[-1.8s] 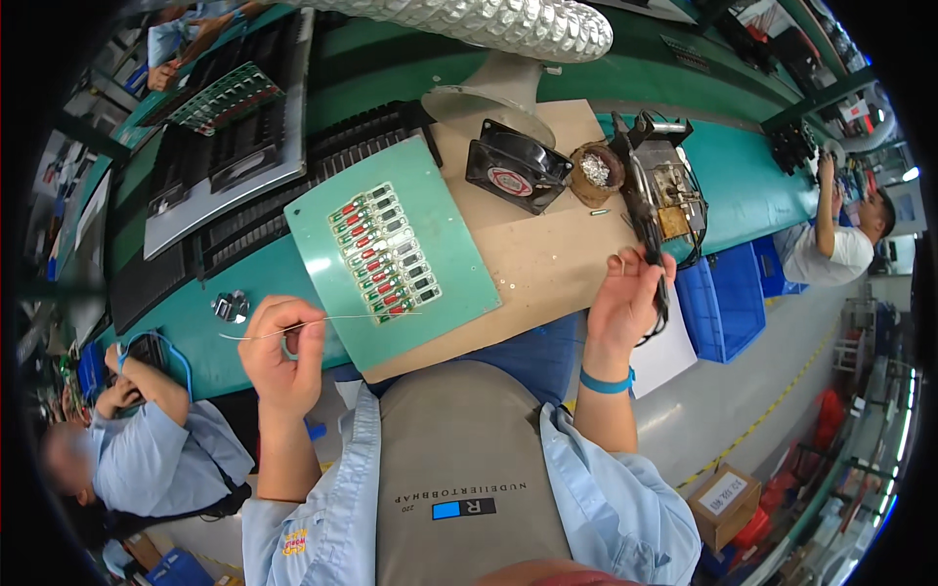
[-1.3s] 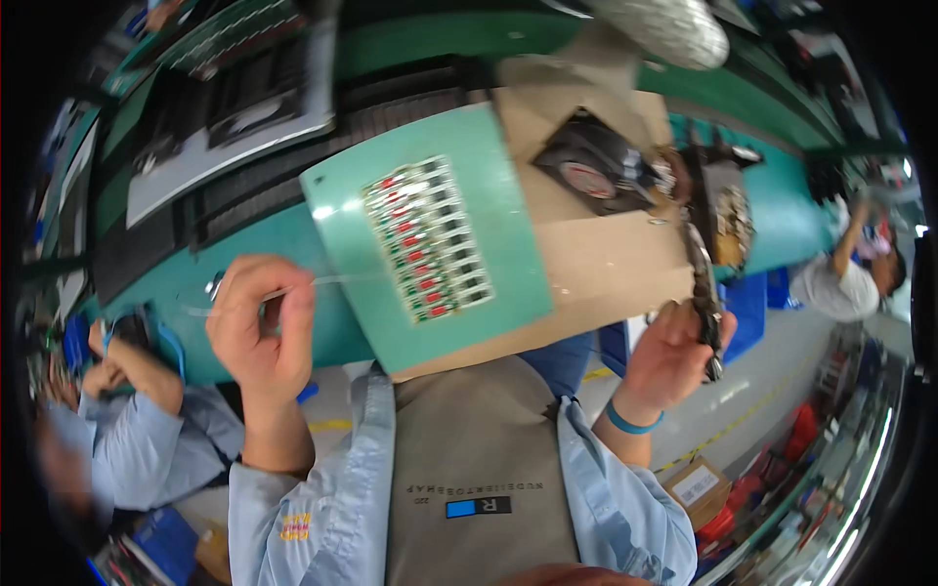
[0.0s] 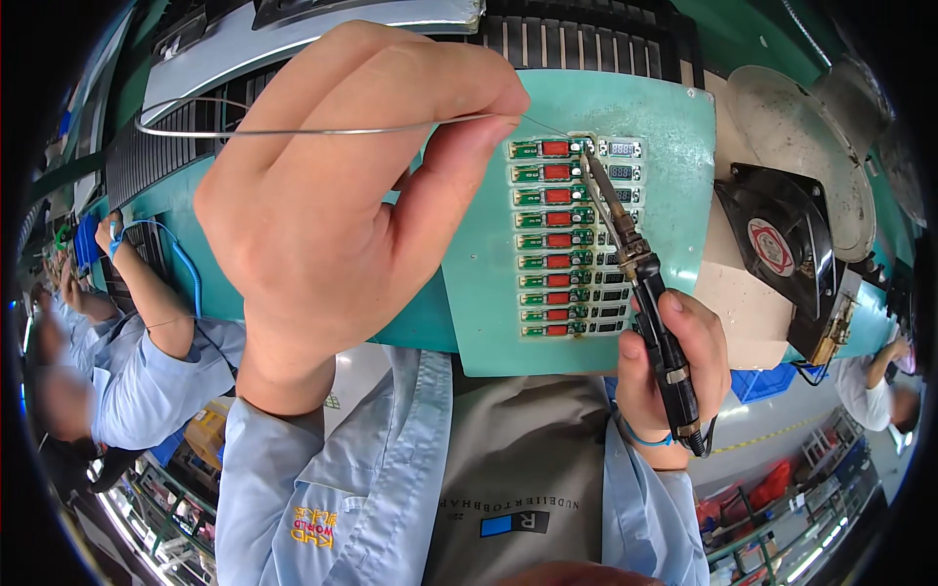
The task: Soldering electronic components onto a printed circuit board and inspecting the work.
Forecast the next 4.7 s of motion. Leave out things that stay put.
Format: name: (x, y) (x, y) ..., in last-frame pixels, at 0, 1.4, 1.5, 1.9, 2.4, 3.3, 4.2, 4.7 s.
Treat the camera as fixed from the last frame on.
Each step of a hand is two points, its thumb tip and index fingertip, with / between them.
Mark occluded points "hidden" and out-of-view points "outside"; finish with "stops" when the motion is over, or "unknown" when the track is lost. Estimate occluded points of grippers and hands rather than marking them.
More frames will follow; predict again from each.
black-handled soldering iron: (642, 274) (633, 258) (633, 258) (667, 289) (634, 286) (635, 280) (633, 310) (630, 301)
thin silver solder wire: (344, 132) (365, 132) (357, 136) (323, 156) (358, 186) (380, 171) (376, 207) (393, 212)
right hand: (615, 331)/(659, 298) (608, 335)/(653, 299) (608, 335)/(654, 300) (621, 361)/(679, 334) (609, 358)/(653, 326) (611, 356)/(657, 319) (609, 374)/(655, 346) (605, 371)/(649, 340)

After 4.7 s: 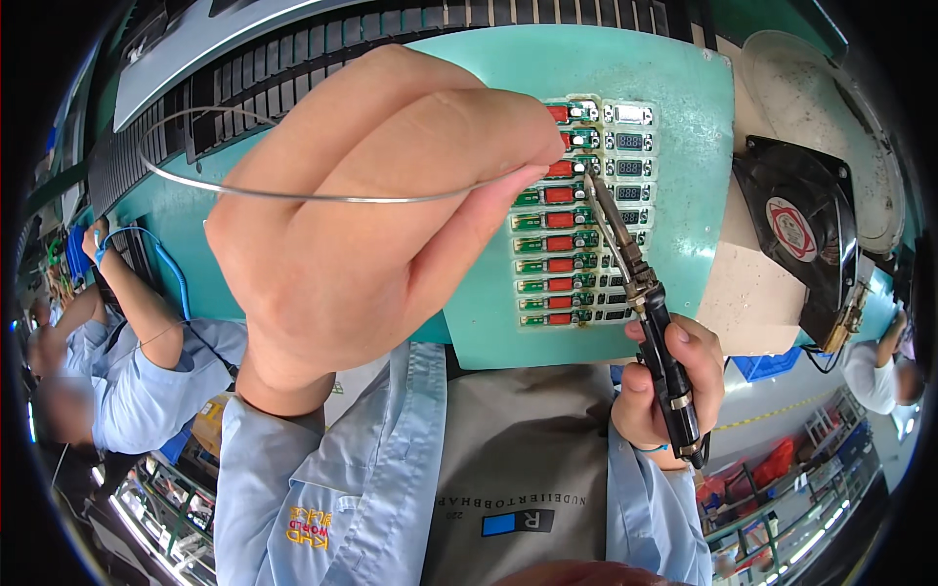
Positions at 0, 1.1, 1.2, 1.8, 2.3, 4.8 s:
black-handled soldering iron: (645, 293) (651, 318) (640, 313) (636, 310) (662, 333) (634, 344)
thin silver solder wire: (359, 199) (358, 225) (371, 223) (387, 209) hidden (431, 229)
left hand: (501, 161)/(519, 141) (489, 185)/(505, 161) (501, 194)/(518, 172) (513, 190)/(536, 175) unknown
right hand: (614, 364)/(662, 332) (618, 379)/(668, 353) (610, 378)/(660, 351) (608, 376)/(652, 345) (620, 389)/(669, 361) (608, 409)/(654, 369)

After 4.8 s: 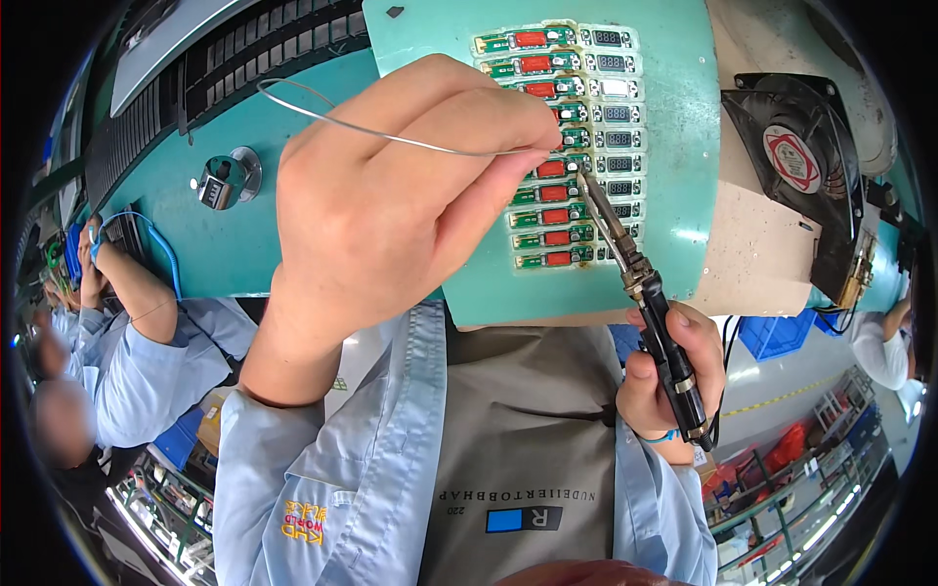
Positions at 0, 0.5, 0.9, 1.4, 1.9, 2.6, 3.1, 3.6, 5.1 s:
black-handled soldering iron: (643, 286) (642, 288) (648, 290) (644, 306) (639, 303) (659, 318) (638, 320) (636, 316) (633, 326)
thin silver solder wire: (415, 144) (428, 149) (408, 155) (423, 182) hidden hidden hidden (464, 186) (469, 215)
left hand: (506, 149)/(531, 136) (512, 152)/(536, 140) (507, 155)/(532, 137) (512, 178)/(537, 168) unknown
right hand: (621, 360)/(668, 312) (616, 355)/(661, 321) (620, 356)/(667, 323) (619, 372)/(666, 339) (614, 367)/(658, 334) (630, 387)/(677, 347) (619, 382)/(665, 351) (610, 377)/(652, 345) (608, 382)/(647, 354)

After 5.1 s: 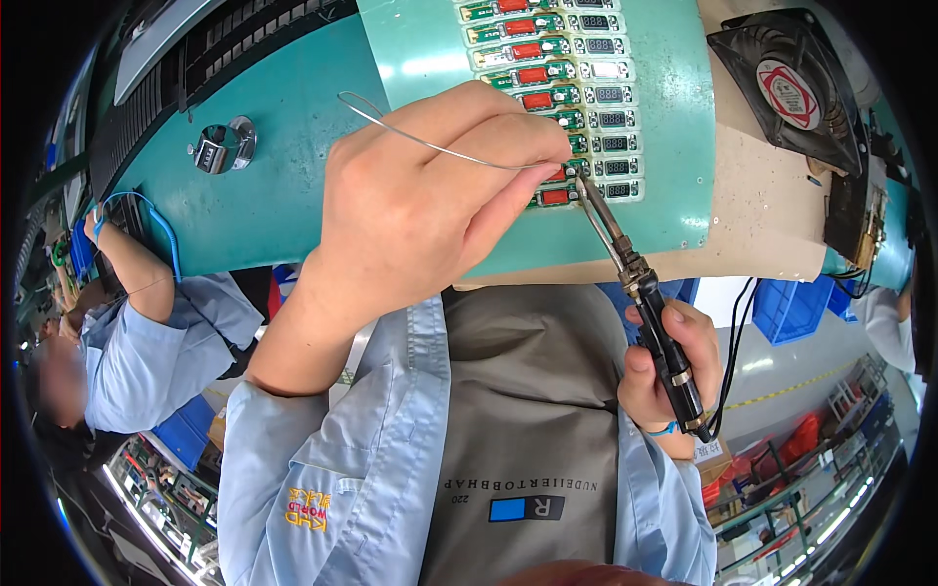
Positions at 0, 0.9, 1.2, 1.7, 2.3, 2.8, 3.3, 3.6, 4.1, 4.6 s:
black-handled soldering iron: (639, 283) (656, 299) (645, 307) (642, 292) (640, 289) (648, 302) (706, 326) (830, 291) (836, 243) (766, 320)
thin silver solder wire: (451, 152) (454, 158) (450, 176) (452, 152) (455, 148) (435, 164) (431, 192) (387, 188) (383, 252) (415, 234)
left hand: (521, 159)/(546, 149) (526, 161)/(551, 151) (524, 174)/(549, 165) (521, 156)/(546, 146) (526, 157)/(551, 146) (517, 163)/(537, 149) (499, 177)/(520, 162) (448, 178)/(460, 164) (432, 202)/(453, 183) (494, 240)/(516, 231)
right hand: (615, 347)/(657, 312) (626, 364)/(673, 332) (618, 369)/(668, 338) (616, 355)/(665, 323) (615, 354)/(664, 322) (621, 364)/(671, 334) (689, 388)/(728, 361) (820, 324)/(836, 309) (820, 292)/(836, 279) (744, 376)/(773, 350)

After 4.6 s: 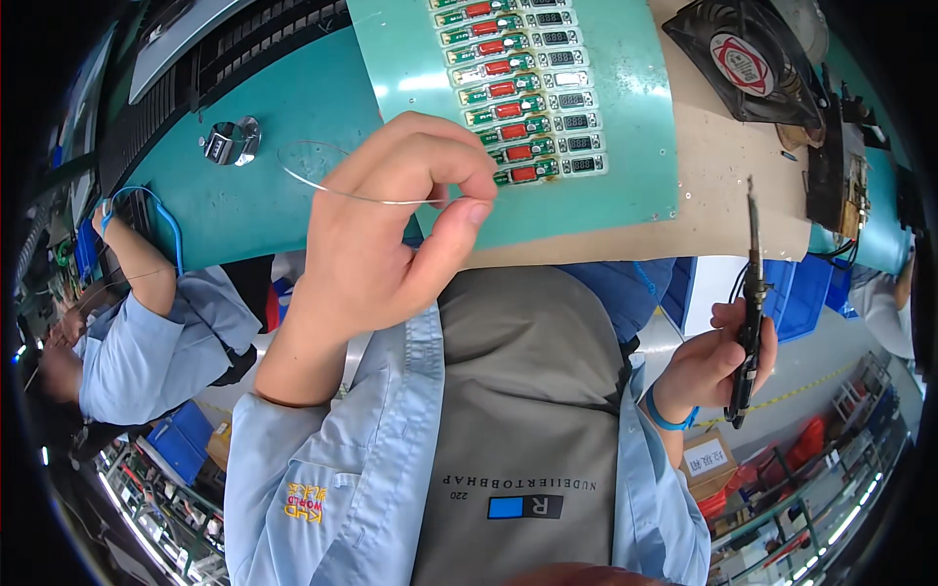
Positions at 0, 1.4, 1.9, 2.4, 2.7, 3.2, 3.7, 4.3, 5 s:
black-handled soldering iron: (753, 290) (621, 274) (624, 275) (625, 276) (645, 286) (699, 277) (727, 198) (736, 204) (732, 215)
thin silver solder wire: (396, 202) hidden (450, 153) (454, 154) (440, 163) (374, 144) (362, 131) (358, 142) (359, 141)
right hand: (738, 350)/(766, 321) (608, 332)/(641, 294) (610, 333)/(643, 295) (611, 333)/(644, 293) (631, 354)/(669, 306) (700, 358)/(732, 299) (738, 297)/(754, 230) (744, 296)/(765, 235) (735, 312)/(763, 252)

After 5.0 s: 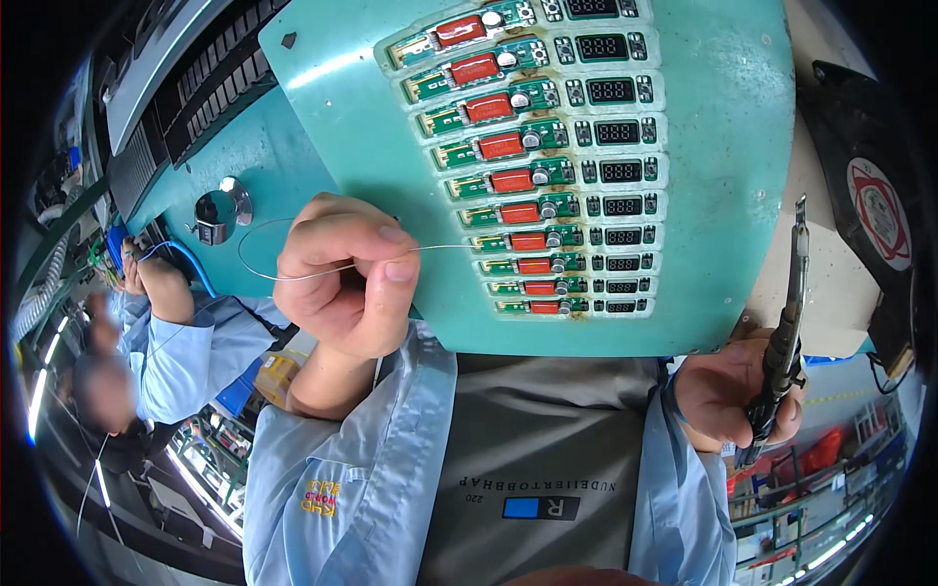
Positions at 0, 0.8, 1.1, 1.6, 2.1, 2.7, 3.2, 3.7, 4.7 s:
black-handled soldering iron: (784, 349) (775, 359) (786, 358) (807, 356) (804, 354) (802, 353) (793, 352) (775, 466) (895, 249)
thin silver solder wire: (340, 268) (352, 264) (362, 258) (349, 268) (345, 270) (347, 263) (360, 237) (368, 192) (402, 167)
left hand: (408, 252)/(386, 241) (430, 247)/(417, 236) (437, 247)/(428, 235) (432, 255)/(418, 244) (429, 253)/(416, 242) (428, 249)/(414, 235) (429, 232)/(419, 221) (401, 188)/(395, 179) (467, 187)/(447, 185)
right hand: (735, 451)/(788, 418) (740, 451)/(788, 414) (751, 444)/(795, 408) (769, 453)/(809, 410) (777, 453)/(820, 405) (778, 451)/(818, 399) (769, 444)/(807, 389) (757, 429)/(788, 370) (879, 251)/(878, 215)

